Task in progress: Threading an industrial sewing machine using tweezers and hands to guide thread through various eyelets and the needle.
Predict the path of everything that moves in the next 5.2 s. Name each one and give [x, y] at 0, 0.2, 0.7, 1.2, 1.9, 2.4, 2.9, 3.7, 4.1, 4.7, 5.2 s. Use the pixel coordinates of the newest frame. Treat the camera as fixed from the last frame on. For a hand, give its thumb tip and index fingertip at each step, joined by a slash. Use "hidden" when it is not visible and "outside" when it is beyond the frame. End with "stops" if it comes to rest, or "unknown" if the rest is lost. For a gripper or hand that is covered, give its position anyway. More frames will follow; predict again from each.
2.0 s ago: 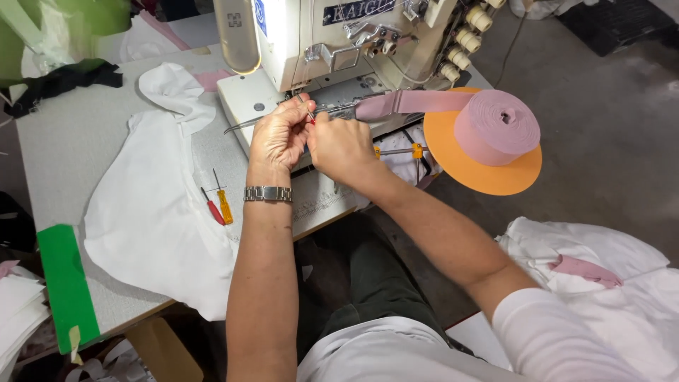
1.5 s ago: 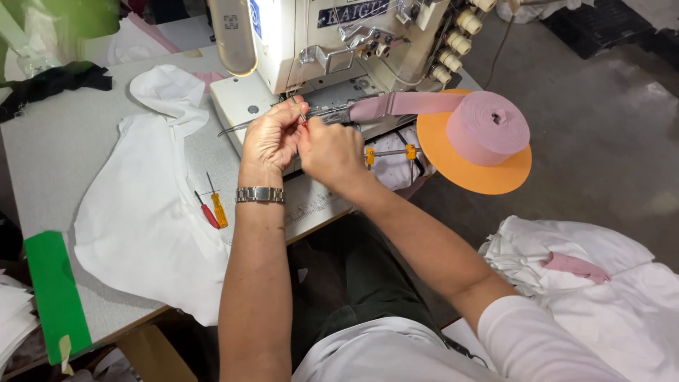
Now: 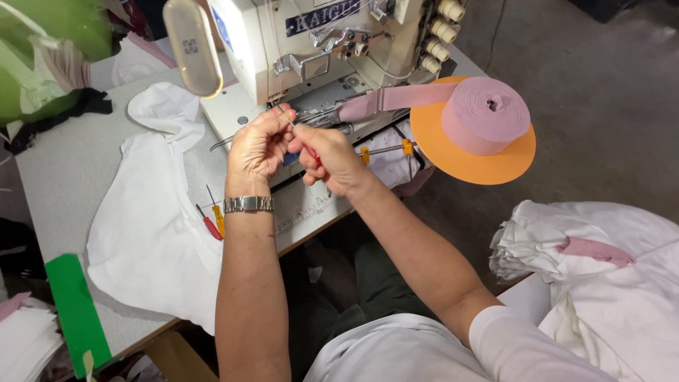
red-handled screwdriver: [309, 149] [302, 135] [305, 134] [313, 129] [323, 123] [327, 118] [313, 121] [309, 122] [305, 126] [302, 124] [308, 142]
right hand: [297, 124]/[293, 145] [289, 138]/[301, 149] [296, 137]/[302, 153] [301, 139]/[301, 152] [303, 132]/[308, 155] [292, 127]/[297, 148] [286, 129]/[294, 146] [293, 130]/[305, 136] [293, 134]/[298, 141] [296, 130]/[299, 134] [290, 121]/[292, 138]

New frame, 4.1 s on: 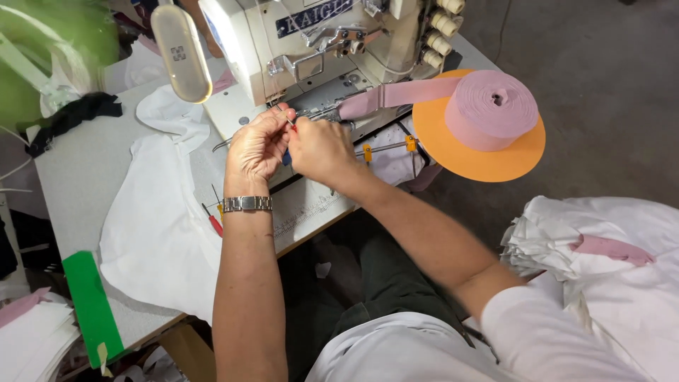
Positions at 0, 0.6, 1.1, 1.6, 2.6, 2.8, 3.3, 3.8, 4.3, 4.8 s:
red-handled screwdriver: [294, 127] [297, 125] [304, 141] [302, 139] [281, 117] [285, 123] [323, 165] [494, 308] [502, 331] [495, 332]
curved metal tweezers: [230, 140] [228, 140] [228, 141] [227, 141] [220, 143] [214, 146] [219, 143] [227, 137] [266, 122] [256, 124]
left hand: [287, 113]/[283, 104] [287, 114]/[283, 104] [286, 114]/[282, 104] [283, 114]/[280, 105] [282, 117]/[279, 107] [277, 125]/[270, 118] [272, 115]/[233, 87] [272, 110]/[252, 105] [254, 113]/[237, 104] [258, 130]/[250, 118]
right hand: [291, 132]/[296, 139] [294, 128]/[297, 132] [286, 120]/[289, 137] [282, 121]/[286, 138] [291, 133]/[293, 117] [291, 136]/[297, 123] [328, 174]/[322, 154] [493, 314]/[494, 305] [497, 335]/[502, 323] [411, 194]/[409, 185]

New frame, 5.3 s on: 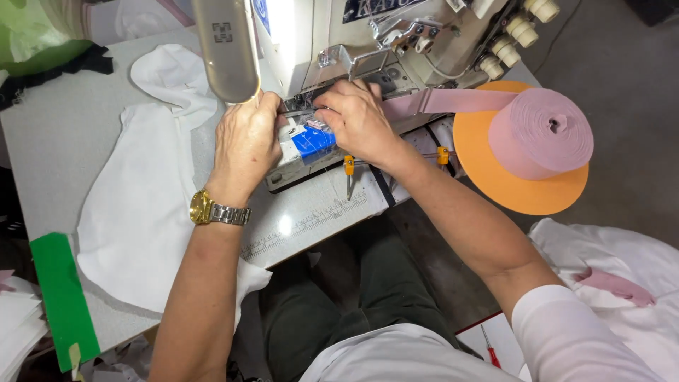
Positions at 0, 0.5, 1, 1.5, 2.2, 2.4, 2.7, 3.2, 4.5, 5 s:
curved metal tweezers: [291, 114] [287, 113] [274, 123] [277, 116] [294, 107] [299, 100] stops
left hand: [280, 120]/[278, 115] [275, 123]/[278, 114] [250, 139]/[257, 127] [239, 122]/[246, 125] [281, 116]/[278, 113] [302, 104]/[285, 113] [304, 103]/[288, 113] [301, 97]/[289, 105] [302, 100]/[284, 107] [303, 101]/[292, 110]
right hand: [319, 113]/[319, 108] [313, 108]/[310, 111] [315, 108]/[310, 110] [317, 108]/[311, 110] [322, 98]/[316, 100] [322, 97]/[321, 101] [311, 98]/[319, 102] stops

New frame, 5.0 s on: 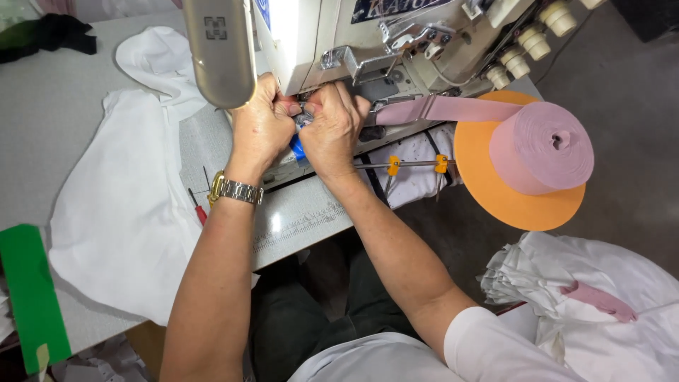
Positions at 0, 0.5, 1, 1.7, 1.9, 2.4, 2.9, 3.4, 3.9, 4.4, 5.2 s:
curved metal tweezers: [297, 104] [300, 107] [299, 92] [294, 93] [294, 98] [300, 101] [302, 97] [299, 96] [297, 101] [317, 114] [323, 119]
left hand: [300, 103]/[288, 112] [293, 115]/[282, 113] [296, 88]/[284, 97] [292, 92]/[286, 96] [291, 97]/[288, 98] [283, 112]/[284, 101] [297, 101]/[286, 115] [292, 103]/[289, 108] [289, 111]/[290, 111] [313, 116]/[324, 108] [309, 157]/[311, 163]
right hand: [309, 99]/[313, 112] [328, 99]/[332, 106] [305, 94]/[319, 90] [312, 93]/[329, 106] [310, 100]/[325, 106] [333, 89]/[327, 92] [310, 103]/[317, 98] [315, 101]/[328, 106] [321, 102]/[331, 106] [400, 184]/[391, 186] [320, 120]/[331, 107]

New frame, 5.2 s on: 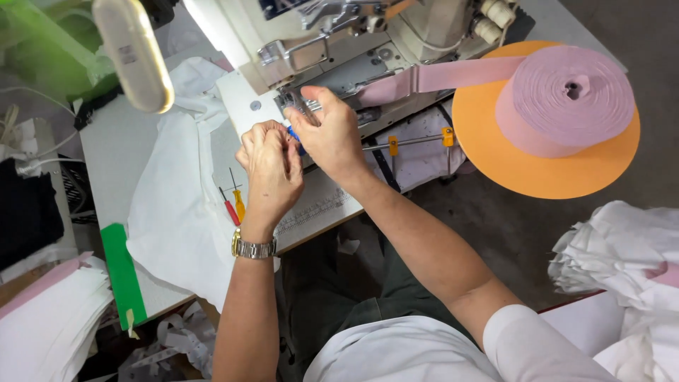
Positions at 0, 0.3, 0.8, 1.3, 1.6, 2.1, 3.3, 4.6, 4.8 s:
curved metal tweezers: [297, 109] [316, 100] [348, 109] [404, 94] [411, 90] [411, 87] [395, 83] [407, 85] [404, 83]
thin pale sewing thread: hidden hidden [307, 113] [323, 102] [325, 99] [333, 103] [317, 102] [329, 107] [324, 109]
left hand: [288, 146]/[290, 151] [282, 156]/[281, 162] [322, 177]/[324, 184] [274, 107]/[281, 101] [284, 104]/[294, 101] [300, 106]/[300, 103] [287, 109]/[289, 98] [299, 110]/[303, 108] [297, 110]/[300, 106]
right hand: [291, 111]/[305, 97] [299, 114]/[298, 117] [319, 121]/[325, 130] [358, 105]/[364, 115] [366, 101]/[370, 113] [369, 99]/[373, 111] [350, 105]/[353, 112] [363, 104]/[364, 111] [359, 104]/[360, 111]

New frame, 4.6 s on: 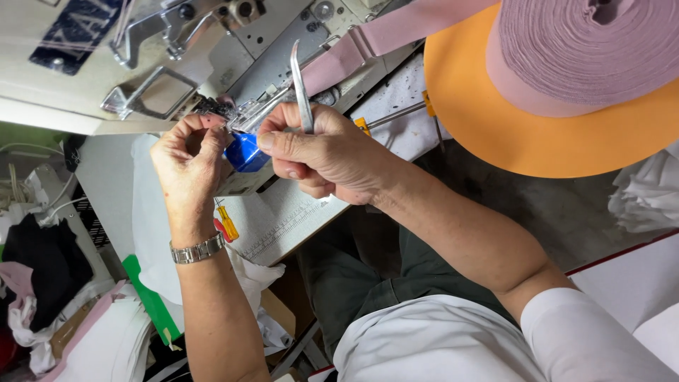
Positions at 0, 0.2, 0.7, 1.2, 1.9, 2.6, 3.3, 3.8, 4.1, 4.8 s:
curved metal tweezers: [303, 101] [295, 103] [247, 145] [205, 184] [249, 185] [284, 216] [254, 240] [203, 225] [197, 269] [197, 269]
thin pale sewing thread: [242, 131] [236, 135] [200, 147] [184, 159] [219, 167] hidden hidden hidden hidden hidden
left hand: [224, 130]/[227, 127] [221, 131]/[222, 126] [193, 141]/[191, 144] [182, 135]/[198, 118] [153, 157]/[161, 138] [206, 203]/[199, 204] [204, 204]/[202, 202] [118, 212]/[108, 213] [121, 216]/[113, 216] [68, 210]/[73, 209]
right hand: [260, 135]/[267, 142] [254, 137]/[261, 143] [236, 156]/[236, 153] [223, 171]/[220, 180] [238, 194]/[239, 193] [277, 204]/[270, 180] [280, 252]/[263, 228] [232, 228]/[212, 216] [184, 221]/[175, 211] [90, 198]/[103, 195]

